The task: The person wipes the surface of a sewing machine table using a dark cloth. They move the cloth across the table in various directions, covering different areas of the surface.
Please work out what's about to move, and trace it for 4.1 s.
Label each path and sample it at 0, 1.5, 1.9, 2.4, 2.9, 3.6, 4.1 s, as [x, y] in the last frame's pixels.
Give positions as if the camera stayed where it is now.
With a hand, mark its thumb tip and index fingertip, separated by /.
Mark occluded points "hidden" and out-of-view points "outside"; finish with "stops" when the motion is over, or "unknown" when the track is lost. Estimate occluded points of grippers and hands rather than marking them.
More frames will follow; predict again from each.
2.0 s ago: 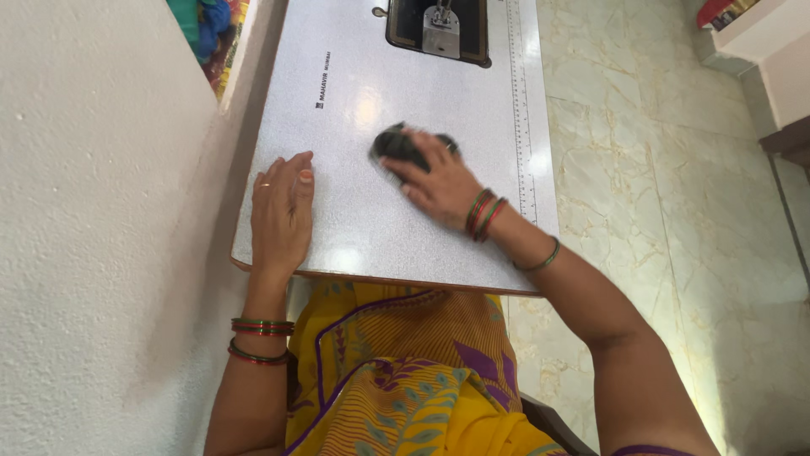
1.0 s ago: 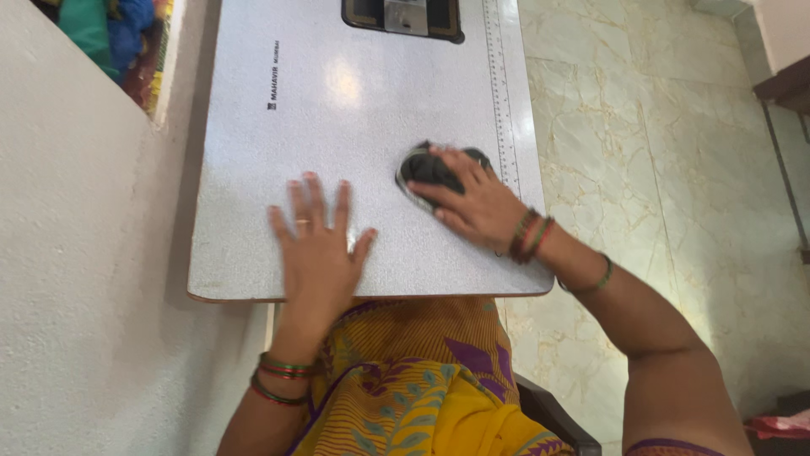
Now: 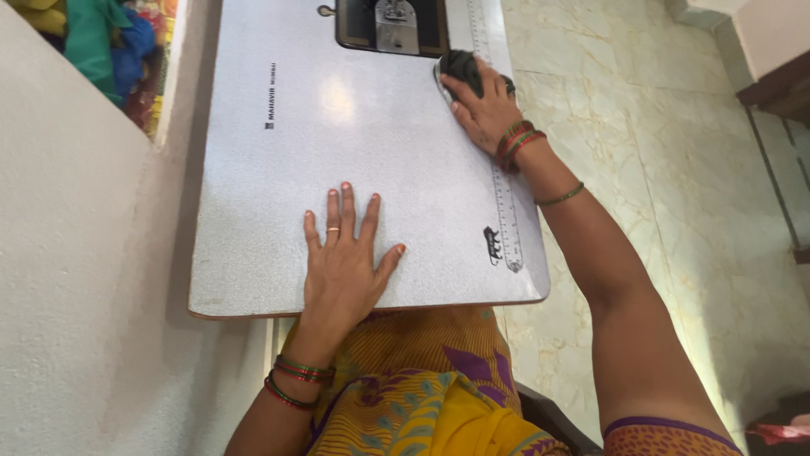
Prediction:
dark cloth: [468, 79] [484, 105] [468, 19] [472, 48] [448, 178] [351, 257] [231, 236]
left hand: [401, 245]/[372, 196] [401, 247]/[374, 199] [402, 249]/[372, 200] [398, 248]/[373, 202] [385, 247]/[352, 192] [403, 279]/[377, 235] [267, 237]/[237, 216]
right hand: [454, 108]/[445, 79] [474, 136]/[464, 111] [447, 38]/[448, 14] [446, 74]/[449, 44] [430, 218]/[424, 174] [425, 258]/[417, 205] [474, 246]/[471, 208]

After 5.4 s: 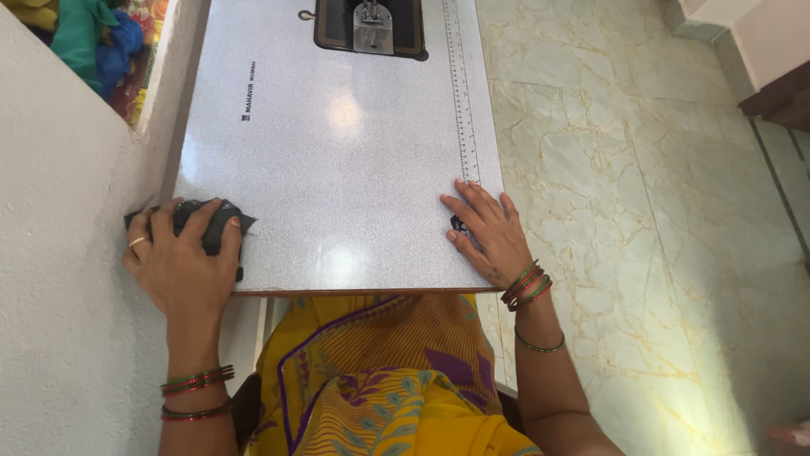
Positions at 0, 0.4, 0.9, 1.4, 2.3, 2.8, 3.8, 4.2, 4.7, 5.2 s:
dark cloth: [196, 231] [278, 249] [446, 263] [437, 266] [207, 285] [312, 277] [290, 288] [211, 289] [372, 283] [449, 277]
left hand: [231, 225]/[218, 214] [326, 253]/[311, 231] [485, 312]/[486, 272] [467, 292]/[468, 276] [254, 291]/[225, 271] [350, 284]/[332, 263] [339, 299]/[317, 276] [265, 285]/[240, 278] [419, 305]/[397, 275] [479, 294]/[484, 276]
right hand: [450, 232]/[447, 197] [459, 230]/[449, 199] [462, 212]/[451, 186] [458, 212]/[450, 188] [455, 230]/[453, 198] [458, 230]/[456, 197] [460, 231]/[457, 200] [459, 230]/[456, 199] [463, 228]/[461, 199] [462, 222]/[451, 198]

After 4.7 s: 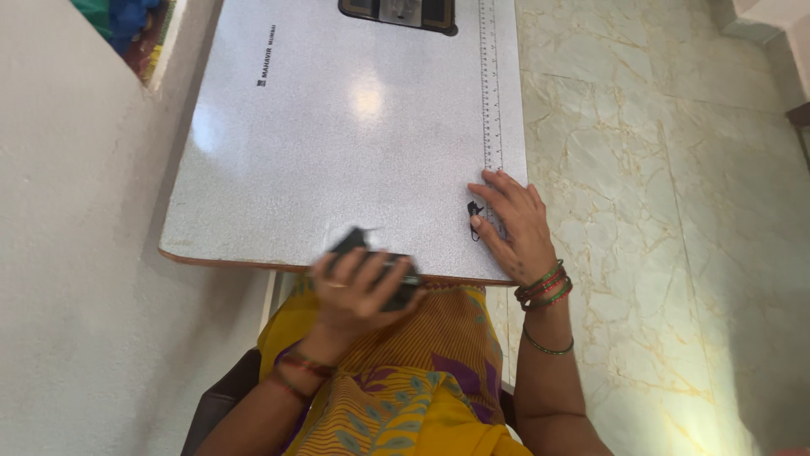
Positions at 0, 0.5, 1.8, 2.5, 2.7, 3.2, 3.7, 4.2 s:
dark cloth: [373, 269] [453, 268] [380, 261] [236, 185] [232, 137] [240, 51] [248, 12] [233, 60]
left hand: [420, 295]/[400, 262] [482, 288]/[489, 270] [425, 273]/[409, 250] [282, 168]/[214, 123] [263, 120]/[199, 88] [265, 31]/[208, 19] outside [253, 38]/[202, 37]

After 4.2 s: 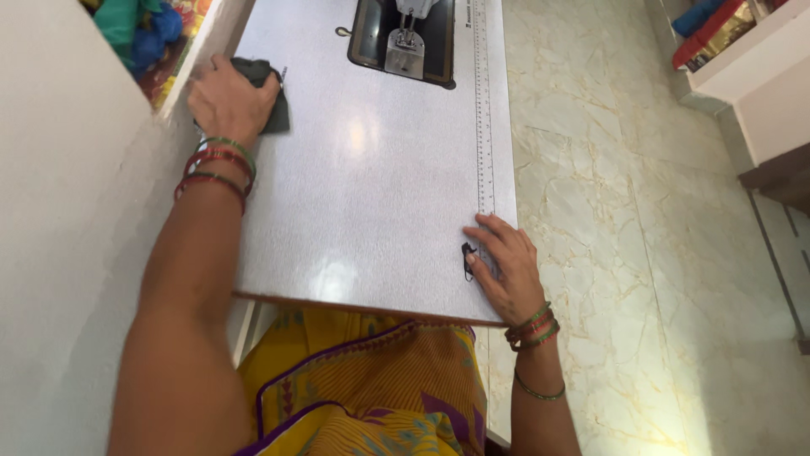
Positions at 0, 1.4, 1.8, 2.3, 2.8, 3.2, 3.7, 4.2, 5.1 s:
dark cloth: [251, 94] [432, 294] [430, 305] [505, 274] [493, 137] [495, 85] [469, 121] [322, 220] [244, 209]
left hand: [272, 76]/[224, 71] [418, 271]/[397, 202] [411, 233]/[369, 174] [422, 269]/[401, 216] [422, 272]/[405, 218] [422, 276]/[406, 223] [422, 265]/[402, 205] [375, 235]/[332, 181] [301, 215]/[273, 180]
right hand: [470, 258]/[468, 231] [418, 330]/[434, 279] [422, 327]/[423, 305] [516, 298]/[517, 262] [501, 152]/[502, 127] [501, 99]/[504, 75] [469, 138]/[476, 110] [331, 249]/[315, 194] [422, 198]/[422, 183]

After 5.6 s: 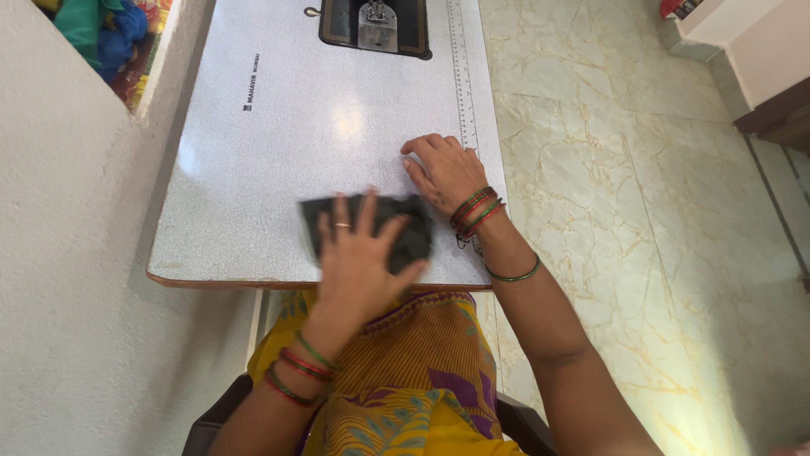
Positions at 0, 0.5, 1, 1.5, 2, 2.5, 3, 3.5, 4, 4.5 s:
dark cloth: [373, 232] [246, 201] [375, 230] [287, 194] [424, 247] [391, 213] [383, 183] [337, 211] [396, 92] [352, 62]
left hand: [425, 265]/[403, 214] [315, 209]/[275, 174] [422, 270]/[409, 218] [347, 218]/[313, 173] [419, 283]/[429, 259] [388, 231]/[381, 194] [359, 209]/[339, 172] [281, 205]/[251, 171] [293, 208]/[259, 173] [291, 207]/[257, 175]
right hand: [407, 163]/[408, 153] [407, 169]/[409, 158] [408, 166]/[410, 155] [409, 166]/[412, 155] [391, 199]/[352, 168] [387, 216]/[361, 173] [389, 203]/[370, 176] [360, 248]/[319, 217] [398, 123]/[388, 80] [355, 79]/[351, 42]

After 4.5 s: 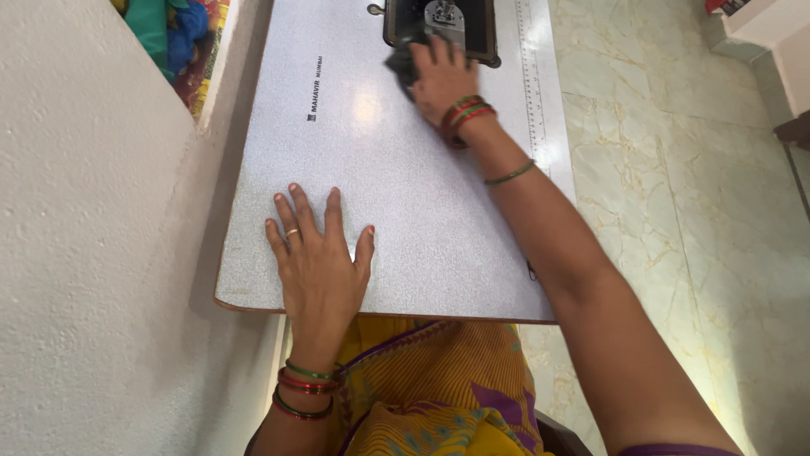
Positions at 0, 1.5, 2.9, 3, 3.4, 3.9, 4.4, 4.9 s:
dark cloth: [418, 66] [533, 94] [458, 90] [422, 93] [292, 194] [346, 162] [346, 162] [385, 139]
left hand: [365, 228]/[329, 191] [367, 230]/[332, 196] [366, 229]/[327, 196] [366, 225]/[322, 190] [349, 221]/[295, 179] [359, 220]/[310, 185] [363, 221]/[325, 185] [363, 230]/[333, 201]
right hand: [417, 83]/[416, 43] [530, 114]/[527, 83] [445, 110]/[446, 75] [411, 117]/[411, 80] [314, 250]/[279, 201] [590, 112]/[580, 92] [342, 169]/[321, 110] [366, 181]/[354, 141]

